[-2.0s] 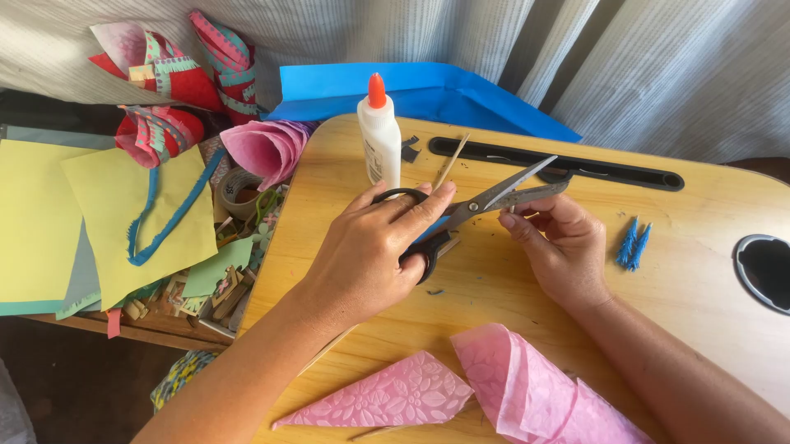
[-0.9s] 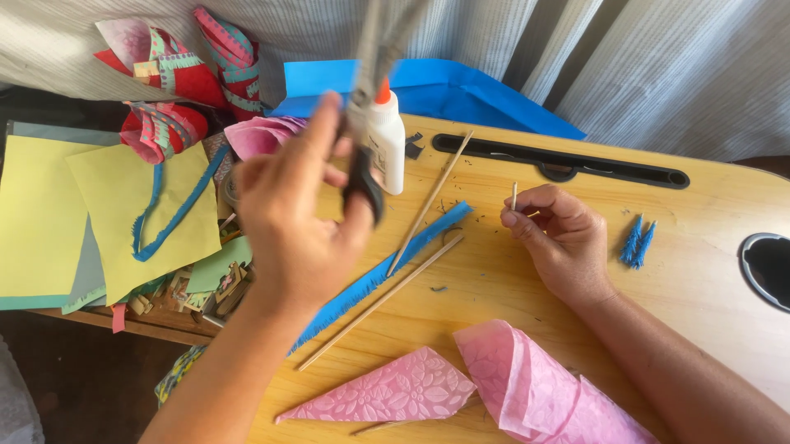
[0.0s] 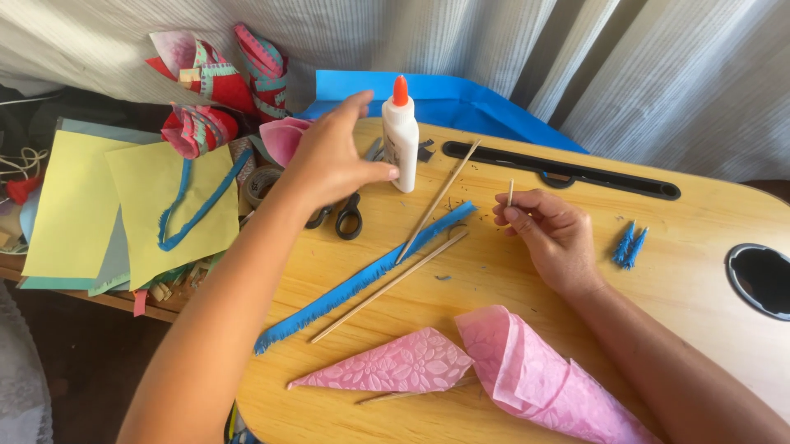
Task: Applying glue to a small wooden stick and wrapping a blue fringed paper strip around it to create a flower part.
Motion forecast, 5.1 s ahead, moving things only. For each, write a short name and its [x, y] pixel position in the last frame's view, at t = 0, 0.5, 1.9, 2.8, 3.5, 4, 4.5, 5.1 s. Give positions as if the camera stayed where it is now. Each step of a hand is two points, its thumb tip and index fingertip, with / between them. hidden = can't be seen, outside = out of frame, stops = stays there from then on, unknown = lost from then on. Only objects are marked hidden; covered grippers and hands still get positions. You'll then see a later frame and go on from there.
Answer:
white glue bottle with orange cap: [400, 141] [408, 119] [406, 97] [418, 117] stops
short wooden stick: [510, 197] [510, 199] [480, 235] stops
left hand: [391, 177]/[366, 100] [431, 159]/[422, 126] [432, 119]/[426, 110] [442, 131]/[425, 117] [444, 132]/[424, 121] stops
right hand: [506, 212]/[498, 203] [507, 211]/[496, 205] [485, 247]/[470, 235] [485, 250]/[472, 239] stops

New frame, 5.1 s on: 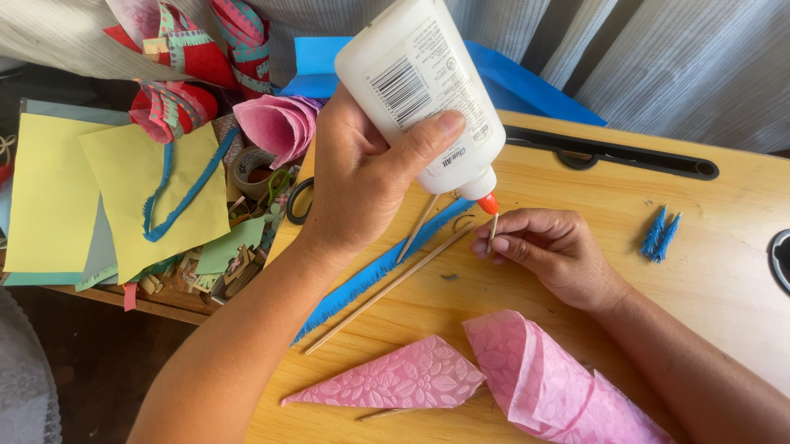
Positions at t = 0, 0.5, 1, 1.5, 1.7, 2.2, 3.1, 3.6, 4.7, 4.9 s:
white glue bottle with orange cap: [422, 101] [414, 92] [361, 60] [401, 90] [412, 102] [412, 120] stops
short wooden stick: [492, 232] [496, 228] [496, 227] [501, 225] [506, 219] [523, 199] [534, 184] [531, 187] [520, 214] [508, 221]
blue fringed paper strip: [370, 275] [370, 275] [370, 275] [370, 275] [370, 275] [370, 275] [500, 200] [422, 213] [369, 275] [374, 285]
long wooden skewer: [420, 223] [420, 223] [420, 223] [420, 223] [420, 223] [420, 223] [420, 223] [439, 262] [474, 134] [474, 134]
left hand: [454, 120]/[432, 105] [447, 112]/[433, 113] [395, 81]/[361, 43] [392, 102]/[416, 97] [398, 113]/[410, 110] [401, 123]/[418, 135] [483, 201]/[480, 211] [501, 82]/[545, 35] [482, 207]/[483, 161] [491, 209]/[490, 165]
right hand: [496, 245]/[483, 236] [495, 246]/[490, 238] [495, 247]/[495, 239] [499, 245]/[502, 234] [503, 241]/[504, 228] [515, 217]/[524, 211] [521, 200]/[525, 191] [523, 201]/[529, 197] [506, 228]/[512, 225] [499, 238]/[503, 230]

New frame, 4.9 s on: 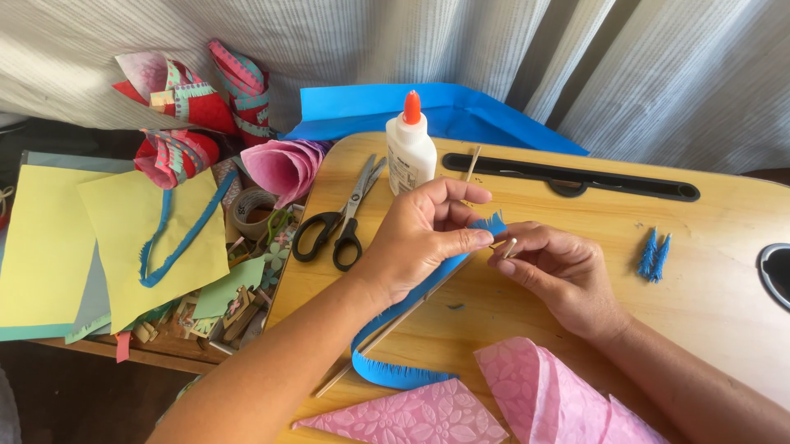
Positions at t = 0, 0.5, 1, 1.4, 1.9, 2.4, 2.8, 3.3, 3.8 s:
blue fringed paper strip: [383, 318] [381, 312] [375, 311] [374, 313] [374, 313] [373, 327] [372, 333] stops
left hand: [492, 239]/[488, 197] [477, 207]/[463, 180] [484, 228]/[483, 206] [486, 238]/[485, 210] [485, 240]/[484, 210] [493, 249]/[497, 206] [492, 243]/[493, 201] [492, 239]/[491, 201] [491, 236]/[490, 200]
right hand: [501, 266]/[505, 258] [494, 273]/[494, 265] [498, 257]/[499, 247] [497, 256]/[499, 247] [498, 255]/[500, 249] [506, 258]/[512, 247] [503, 262]/[517, 243] stops

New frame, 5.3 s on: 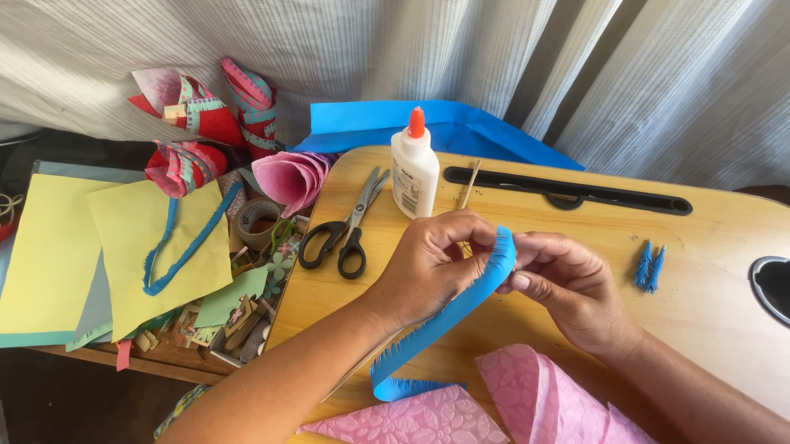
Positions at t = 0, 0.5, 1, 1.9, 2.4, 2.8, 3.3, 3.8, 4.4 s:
short wooden stick: hidden hidden [529, 264] [552, 296] [550, 295] [549, 292] [544, 287] [536, 272] [528, 258]
blue fringed paper strip: [438, 323] [446, 332] [490, 337] [509, 376] [500, 377] [497, 375] [490, 366] [475, 231] [419, 250]
left hand: [502, 249]/[497, 260] [499, 241]/[503, 249] [522, 276]/[515, 269] [540, 303]/[551, 291] [539, 300]/[545, 300] [534, 300]/[550, 291] [535, 293]/[541, 288] [456, 253]/[458, 229] [521, 275]/[524, 272]
right hand: [516, 280]/[514, 241] [524, 276]/[503, 242] [549, 268]/[549, 264] [564, 299]/[565, 293] [556, 300]/[561, 286] [561, 298]/[549, 278] [555, 289]/[556, 280] [553, 236]/[565, 230] [543, 256]/[551, 243]

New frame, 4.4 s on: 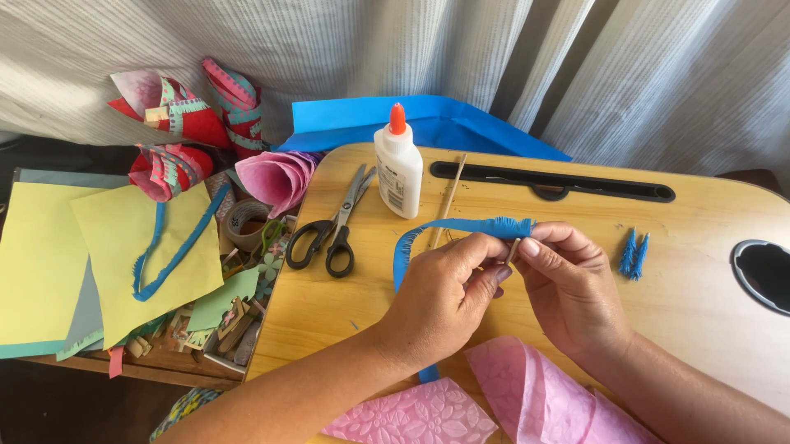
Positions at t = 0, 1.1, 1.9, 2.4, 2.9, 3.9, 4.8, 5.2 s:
white glue bottle with orange cap: [399, 169] [399, 169] [423, 166] [419, 172] [420, 175] [421, 174] [402, 159] [386, 161]
short wooden stick: [512, 250] [503, 250] [500, 255] [490, 259] [486, 262] [483, 263] [486, 260] [490, 261]
blue fringed paper strip: [404, 247] [398, 259] [396, 265] [399, 287] [397, 295] [396, 295] [387, 268] [386, 263]
left hand: [505, 268]/[507, 265] [395, 164]/[371, 133] [406, 157]/[431, 151] [452, 179]/[460, 193] [455, 192]/[462, 200] [455, 189]/[463, 202] [410, 166]/[397, 140] [399, 175]/[373, 149]
right hand: [528, 249]/[535, 235] [515, 241]/[516, 231] [509, 244]/[512, 229] [497, 251]/[502, 230] stops

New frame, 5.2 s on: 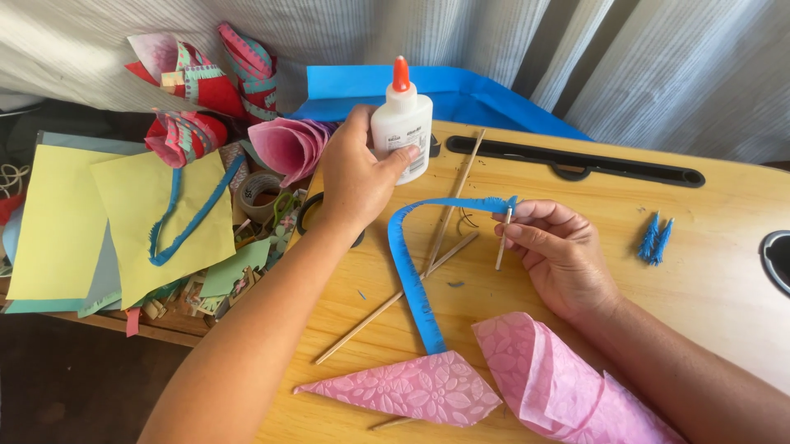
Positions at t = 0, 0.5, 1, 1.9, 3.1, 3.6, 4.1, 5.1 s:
short wooden stick: [504, 239] [506, 237] [518, 252] [529, 234] [651, 152] [563, 209] [549, 216] [553, 222]
blue fringed paper strip: [396, 237] [397, 237] [436, 219] [447, 237] [517, 146] [431, 214] [425, 224] [428, 220]
left hand: [414, 147]/[388, 118] [401, 154]/[378, 93] [489, 197]/[507, 181] [500, 232]/[504, 226] [459, 171]/[508, 139] [572, 242]/[572, 230] [561, 238]/[570, 238] [555, 235]/[564, 233]
right hand: [507, 230]/[513, 211] [511, 229]/[517, 211] [519, 255]/[526, 234] [527, 235]/[530, 217] [644, 159]/[657, 157] [562, 204]/[577, 183] [568, 203]/[564, 198] [557, 208]/[573, 158]

